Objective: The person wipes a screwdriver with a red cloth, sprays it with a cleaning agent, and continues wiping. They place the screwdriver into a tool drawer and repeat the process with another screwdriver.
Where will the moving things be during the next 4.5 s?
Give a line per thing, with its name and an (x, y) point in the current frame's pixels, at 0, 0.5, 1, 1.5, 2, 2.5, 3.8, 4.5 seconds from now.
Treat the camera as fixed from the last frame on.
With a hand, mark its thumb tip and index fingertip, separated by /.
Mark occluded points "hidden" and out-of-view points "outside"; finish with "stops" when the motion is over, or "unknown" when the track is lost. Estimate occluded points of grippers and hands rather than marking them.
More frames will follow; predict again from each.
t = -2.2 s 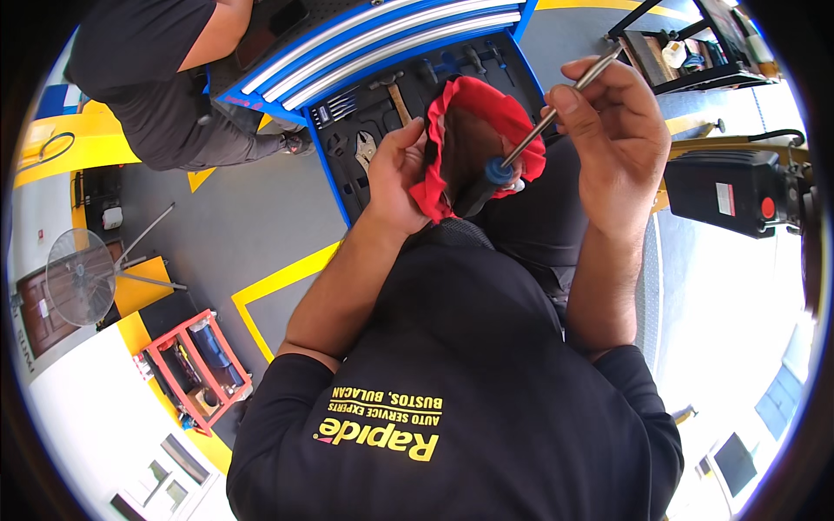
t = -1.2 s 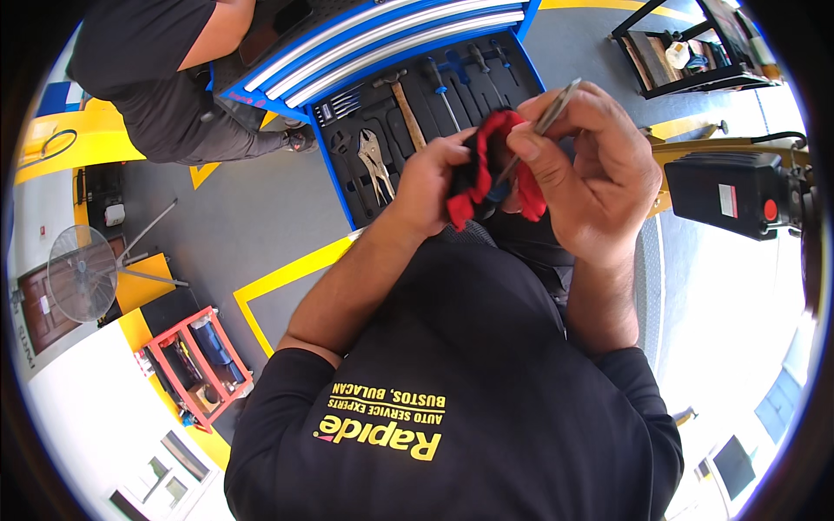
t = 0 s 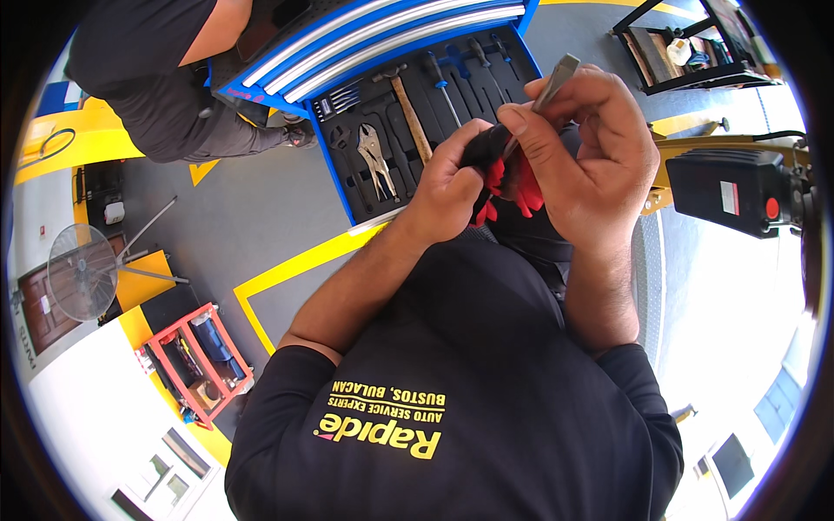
red and black cloth: (499, 172) (494, 161) (510, 166) (501, 173) (494, 163) (464, 135) (504, 177) (500, 171)
large flathead screwdriver with black and blue handle: (512, 148) (503, 170) (520, 148) (502, 163) (503, 152) (508, 161) (516, 134) (510, 125)
left hand: (474, 175)/(504, 147) (470, 149)/(501, 128) (481, 169)/(511, 144) (473, 160)/(495, 140) (471, 163)/(500, 141) (434, 121)/(468, 96) (506, 161)/(512, 167) (495, 145)/(509, 156)
right hand: (510, 109)/(537, 90) (509, 149)/(528, 120) (527, 117)/(558, 92) (506, 132)/(518, 107) (509, 129)/(519, 114) (535, 121)/(549, 108) (541, 58)/(536, 49) (528, 60)/(521, 57)

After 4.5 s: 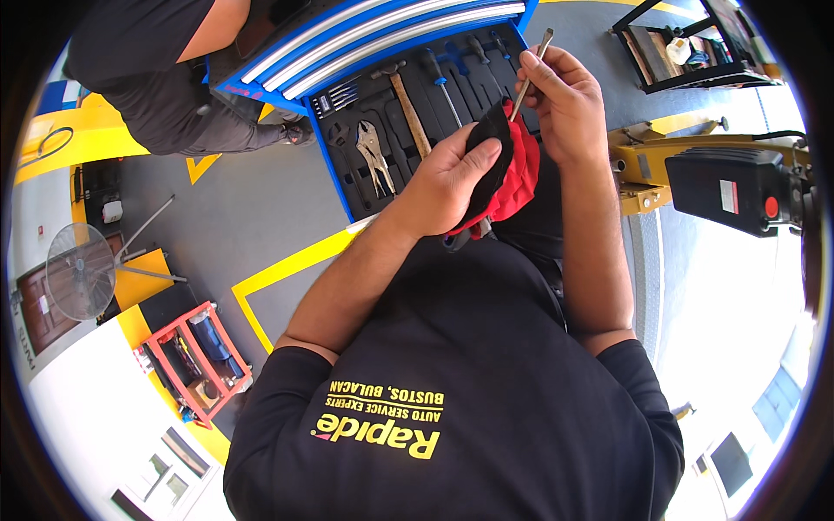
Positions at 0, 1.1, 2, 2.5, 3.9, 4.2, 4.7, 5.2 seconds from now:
red and black cloth: (500, 167) (506, 182) (526, 164) (456, 179) (494, 146) (522, 203) (533, 205) (526, 195)
large flathead screwdriver with black and blue handle: (511, 121) (526, 138) (541, 122) (568, 127) (530, 148) (544, 142) stops
left hand: (496, 141)/(510, 152) (493, 157)/(512, 163) (536, 157)/(512, 150) (458, 173)/(464, 160) (476, 115)/(496, 122) (500, 180)/(519, 168) (517, 147)/(542, 186) (511, 197)/(527, 139)
right hand: (529, 56)/(522, 52) (578, 42)/(564, 41) (587, 31)/(574, 36) (619, 49)/(613, 54) (578, 46)/(568, 45) (591, 42)/(588, 45) (590, 32)/(582, 36) (603, 35)/(595, 35)

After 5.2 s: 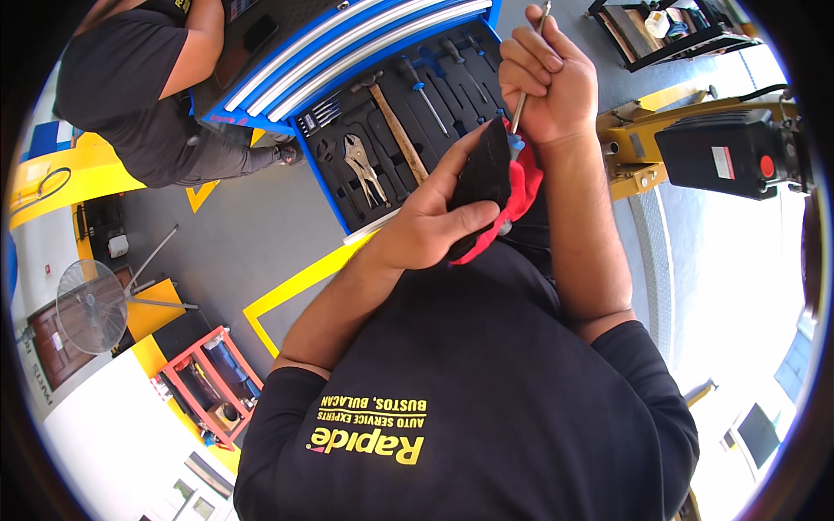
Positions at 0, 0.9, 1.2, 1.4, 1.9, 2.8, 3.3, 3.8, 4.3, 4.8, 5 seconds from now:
red and black cloth: (496, 186) (495, 185) (492, 175) (475, 168) (488, 169) (434, 160) (472, 162) (452, 132) (468, 149) (441, 147) (461, 144)
large flathead screwdriver with black and blue handle: (513, 134) (510, 125) (503, 134) (512, 134) (504, 133) (508, 132) (494, 140) (471, 143) (481, 108) (490, 105) (494, 103)
left hand: (479, 190)/(493, 132) (490, 179)/(502, 150) (472, 153)/(495, 156) (465, 158)/(488, 146) (483, 172)/(489, 145) (411, 144)/(449, 133) (445, 133)/(486, 143) (434, 105)/(453, 118) (471, 143)/(457, 130) (428, 119)/(448, 124) (465, 131)/(460, 128)
right hand: (555, 13)/(545, 16) (540, 21)/(535, 23) (545, 18)/(530, 23) (559, 18)/(552, 22) (546, 20)/(533, 23) (554, 16)/(545, 19) (534, 16)/(524, 21) (520, 9)/(502, 19) (539, 10)/(524, 14) (568, 26)/(551, 22) (575, 20)/(558, 18)

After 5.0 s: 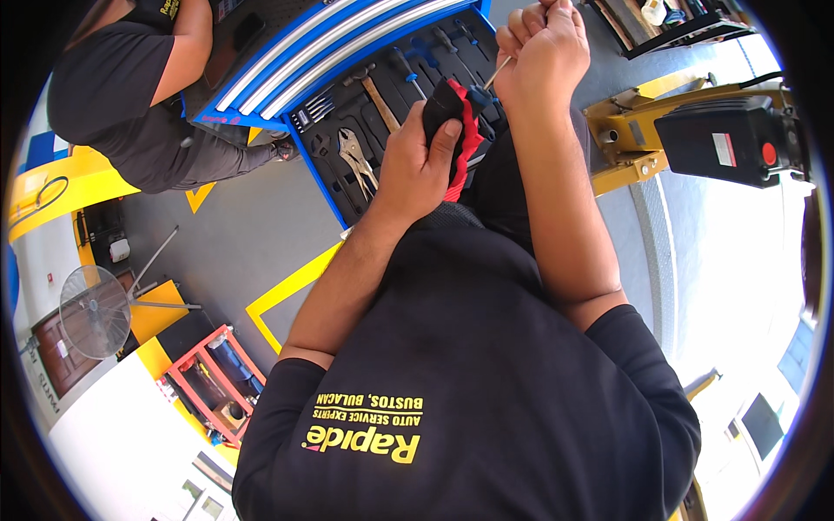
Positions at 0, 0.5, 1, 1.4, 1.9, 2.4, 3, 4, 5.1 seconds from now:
red and black cloth: (452, 133) (391, 111) (466, 139) (429, 138) (465, 144) (485, 133) (441, 146) (475, 125) (447, 132)
large flathead screwdriver with black and blue handle: (485, 90) (493, 81) (484, 103) (480, 117) (463, 125) (483, 98) (480, 125) (481, 90) (464, 129)
left hand: (456, 119)/(450, 117) (349, 92)/(398, 86) (468, 142)/(463, 127) (405, 103)/(443, 119) (444, 104)/(471, 118) (489, 144)/(477, 115) (411, 139)/(446, 94) (475, 125)/(462, 115) (422, 103)/(454, 114)
right hand: (566, 2)/(548, 0) (613, 32)/(592, 19) outside/(532, 9) (553, 1)/(541, 9) outside/(503, 10) outside outside outside (514, 1)/(495, 11)

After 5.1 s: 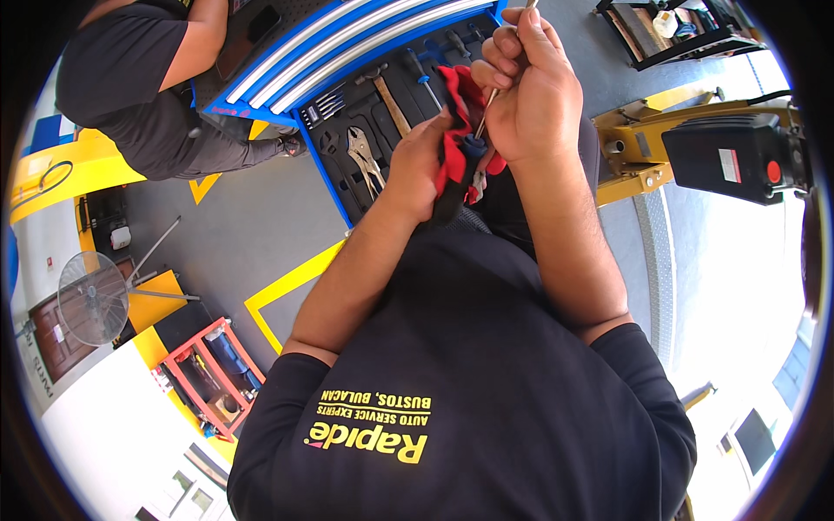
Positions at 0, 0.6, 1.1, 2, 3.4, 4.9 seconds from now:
red and black cloth: (460, 137) (451, 120) (422, 131) (384, 110) (351, 109) (373, 105)
large flathead screwdriver with black and blue handle: (478, 134) (485, 132) (511, 105) (465, 159) (443, 171) (455, 176)
left hand: (437, 106)/(468, 119) (420, 94)/(458, 117) (394, 117)/(433, 120) (372, 116)/(368, 77) (326, 93)/(350, 86) (342, 82)/(374, 92)
right hand: (535, 10)/(516, 19) (573, 26)/(553, 27) (609, 61)/(590, 58) (489, 186)/(464, 179) (467, 193)/(449, 179) (479, 194)/(460, 204)

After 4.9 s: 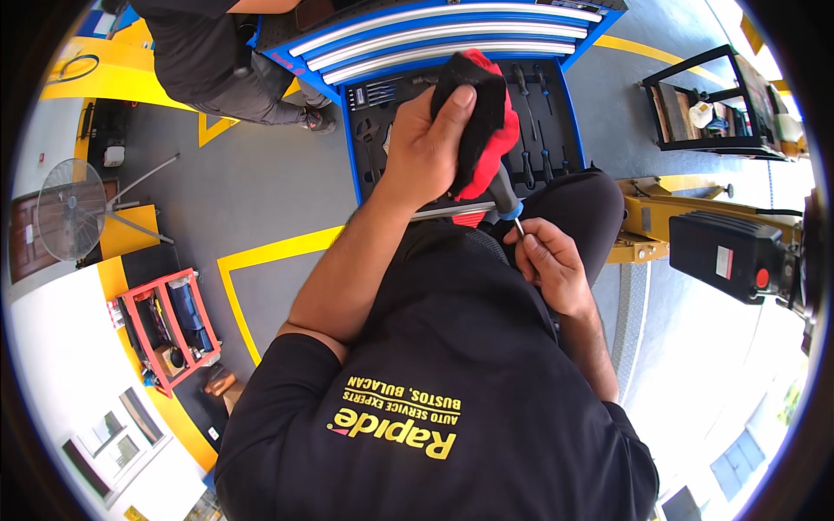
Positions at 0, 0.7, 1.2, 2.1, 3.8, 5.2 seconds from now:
red and black cloth: (480, 122) (470, 125) (436, 151) (481, 200) (404, 204) (403, 200)
large flathead screwdriver with black and blue handle: (511, 210) (519, 209) (529, 209) (531, 198) (502, 151) (502, 152)
left hand: (463, 88)/(480, 109) (441, 90)/(475, 87) (435, 139)/(458, 106) (514, 210)/(533, 147) (417, 187)/(409, 174) (417, 183)/(409, 174)
right hand: (528, 233)/(507, 237) (536, 232)/(514, 240) (548, 232)/(524, 241) (536, 209)/(519, 199) (502, 171)/(514, 155) (505, 158)/(507, 150)

